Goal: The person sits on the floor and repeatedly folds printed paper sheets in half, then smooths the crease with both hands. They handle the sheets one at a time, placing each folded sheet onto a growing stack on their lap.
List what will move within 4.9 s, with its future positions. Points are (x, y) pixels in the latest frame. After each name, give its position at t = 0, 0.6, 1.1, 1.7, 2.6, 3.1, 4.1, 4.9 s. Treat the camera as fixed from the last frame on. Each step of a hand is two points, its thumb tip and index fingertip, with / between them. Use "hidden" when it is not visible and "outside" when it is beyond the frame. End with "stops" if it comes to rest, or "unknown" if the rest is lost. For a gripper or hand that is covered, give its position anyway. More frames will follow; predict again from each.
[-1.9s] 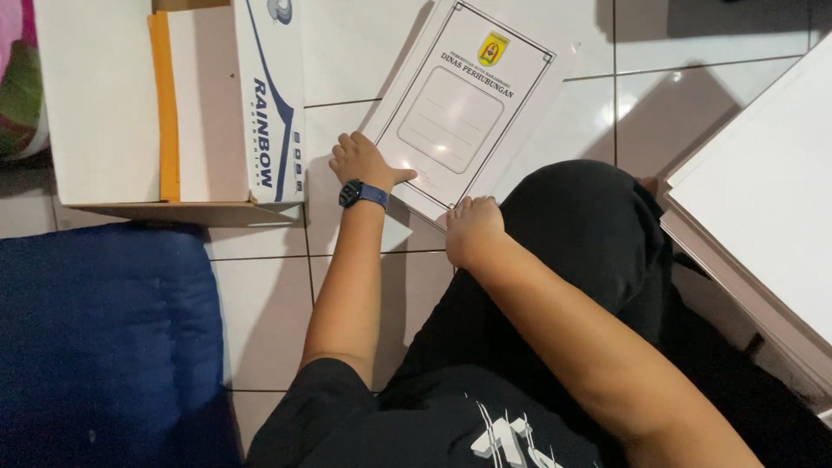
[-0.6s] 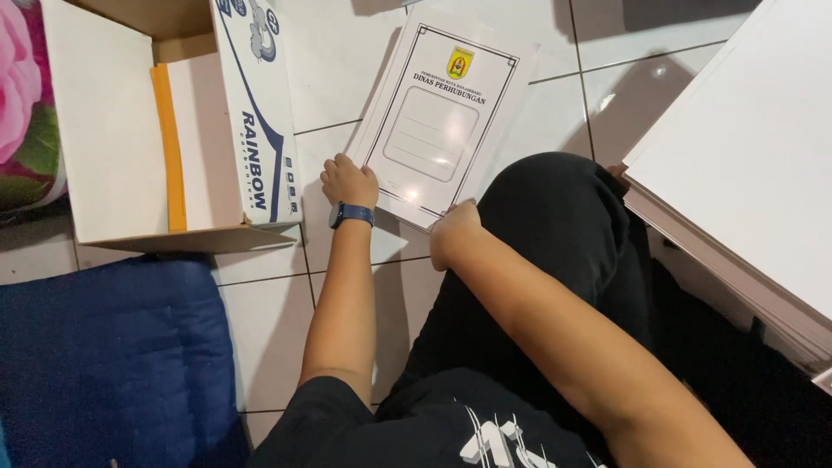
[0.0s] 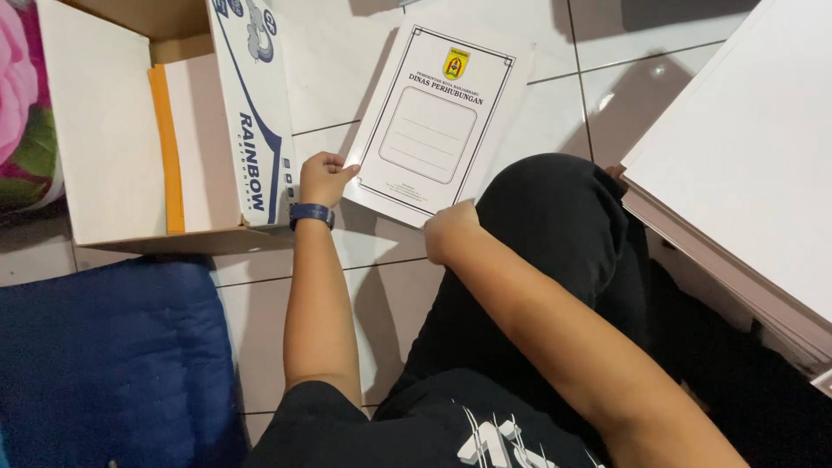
white Dinas Perhubungan folder with yellow crest: (433, 125) (397, 80) outside outside outside outside outside (737, 150)
left hand: (356, 168)/(343, 165) (308, 132)/(299, 121) (611, 181)/(589, 196) (678, 224)/(652, 224) (709, 225)/(750, 143) (692, 203)/(725, 136) (660, 177)/(686, 144) (563, 143)/(570, 111)
right hand: (442, 244)/(442, 236) (414, 192)/(438, 154) outside outside outside outside outside outside

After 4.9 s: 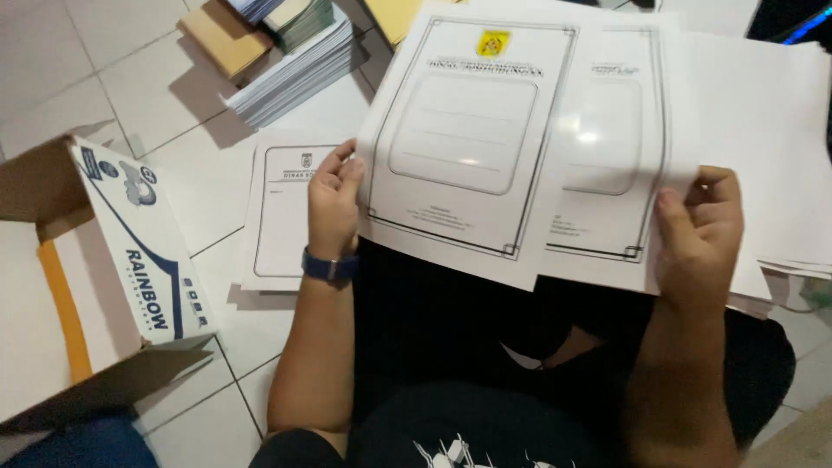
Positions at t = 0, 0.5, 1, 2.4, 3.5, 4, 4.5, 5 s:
white Dinas Perhubungan folder with yellow crest: (468, 133) (304, 177) (300, 192) stops
white Dinas Perhubungan folder with yellow crest: (608, 143) (703, 133) (794, 123) (712, 139) (619, 136) (600, 133) (596, 132) (608, 137)
left hand: (355, 165)/(353, 145) (257, 224)/(251, 217) (388, 135)/(390, 117) (627, 242)/(630, 182) (605, 196)/(593, 147) (484, 150)/(429, 120) (589, 237)/(595, 182) (604, 216)/(609, 178)

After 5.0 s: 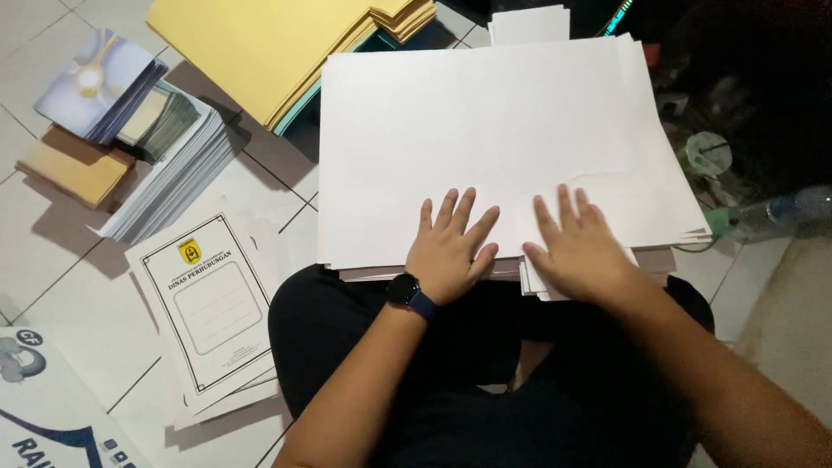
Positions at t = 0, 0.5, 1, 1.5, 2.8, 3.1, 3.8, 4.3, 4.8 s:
white Dinas Perhubungan folder with yellow crest: (211, 299) (211, 299) (211, 299) (211, 299) (211, 299) (211, 299) (213, 300) (219, 295) (103, 283)
white Dinas Perhubungan folder with yellow crest: (491, 153) (487, 161) (492, 151) (474, 163) (498, 173) (464, 182) stops
left hand: (497, 247)/(491, 208) (495, 247)/(476, 199) (505, 162)/(488, 128) (487, 61)/(477, 60) (462, 252)/(459, 219) (393, 316)/(381, 280) (226, 358)/(177, 379) (204, 344)/(170, 382) (88, 403)/(64, 403)
right hand: (521, 245)/(535, 205) (455, 83)/(464, 51) (601, 183)/(628, 147) (603, 182)/(629, 146) (668, 213)/(680, 184) unknown

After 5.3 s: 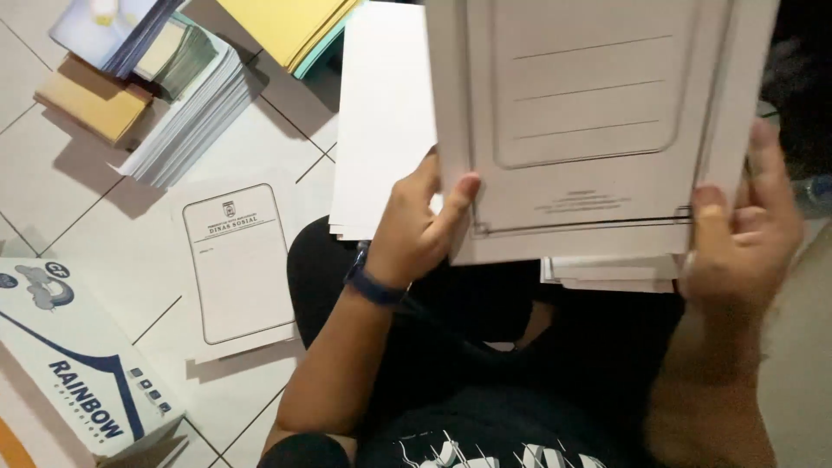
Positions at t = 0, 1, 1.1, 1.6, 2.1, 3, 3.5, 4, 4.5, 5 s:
white Dinas Perhubungan folder with yellow crest: (588, 72) (593, 124) (593, 124) (596, 106) (514, 133) (528, 123) (531, 124) (511, 128) (492, 145) (494, 144)
left hand: (465, 179)/(467, 171) (515, 182)/(514, 140) (515, 184)/(513, 140) (518, 181)/(510, 142) (419, 137)/(441, 99) (481, 166)/(473, 125) (486, 166)/(475, 125) (537, 104)/(519, 66) (524, 20)/(507, 6) (530, 47)/(525, 8)
right hand: (696, 189)/(745, 128) (688, 195)/(707, 167) (690, 192)/(706, 164) (615, 207)/(597, 127) (500, 207)/(504, 173) (493, 89)/(508, 49) (542, 139)/(538, 99) (641, 189)/(638, 151) (640, 184)/(634, 155) (653, 165)/(690, 128)

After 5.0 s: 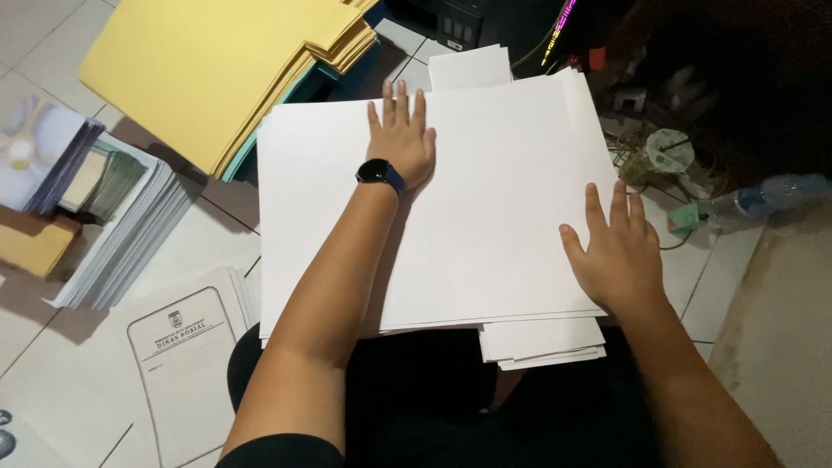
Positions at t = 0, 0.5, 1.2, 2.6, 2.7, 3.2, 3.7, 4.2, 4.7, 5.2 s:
white Dinas Perhubungan folder with yellow crest: (429, 211) (354, 193) (354, 193) (354, 193) (354, 193) (354, 193) (354, 193) (354, 193) (354, 193) hidden
white Dinas Sosial folder: (186, 374) (186, 374) (186, 375) (313, 232) (457, 202) (516, 194) (516, 189) (494, 207) (434, 205) (429, 200)
left hand: (432, 130)/(422, 94) (435, 301)/(428, 262) (181, 395)/(168, 391) (191, 380)/(198, 396) (295, 328)/(313, 328) (439, 278)/(429, 227) (443, 288)/(432, 242) (444, 285)/(432, 235) (308, 262)/(331, 233) (398, 263)/(388, 226)
right hand: (566, 229)/(594, 186) (551, 240)/(580, 198) (251, 346)/(257, 305) (424, 312)/(438, 262) (543, 282)/(568, 233) (604, 262)/(623, 223) (608, 255)/(619, 230) (628, 244)/(548, 207) (423, 288)/(424, 255) (424, 300)/(419, 255)

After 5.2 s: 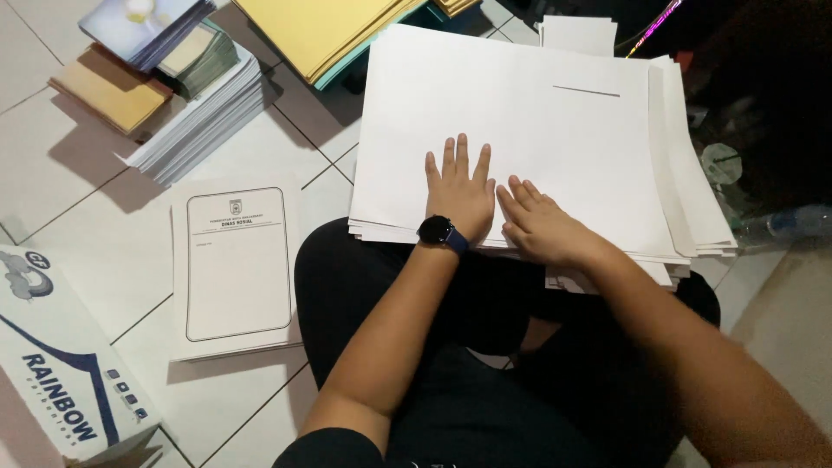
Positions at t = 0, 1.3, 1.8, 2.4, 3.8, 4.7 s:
left hand: (493, 179)/(487, 147) (529, 151)/(526, 118) (533, 61)/(523, 28) (527, 173)/(534, 142) (517, 174)/(516, 136) (511, 220)/(496, 177)
right hand: (500, 223)/(499, 186) (615, 222)/(605, 190) (612, 221)/(603, 188) (637, 214)/(634, 183) (619, 185)/(643, 150) (486, 76)/(506, 47)

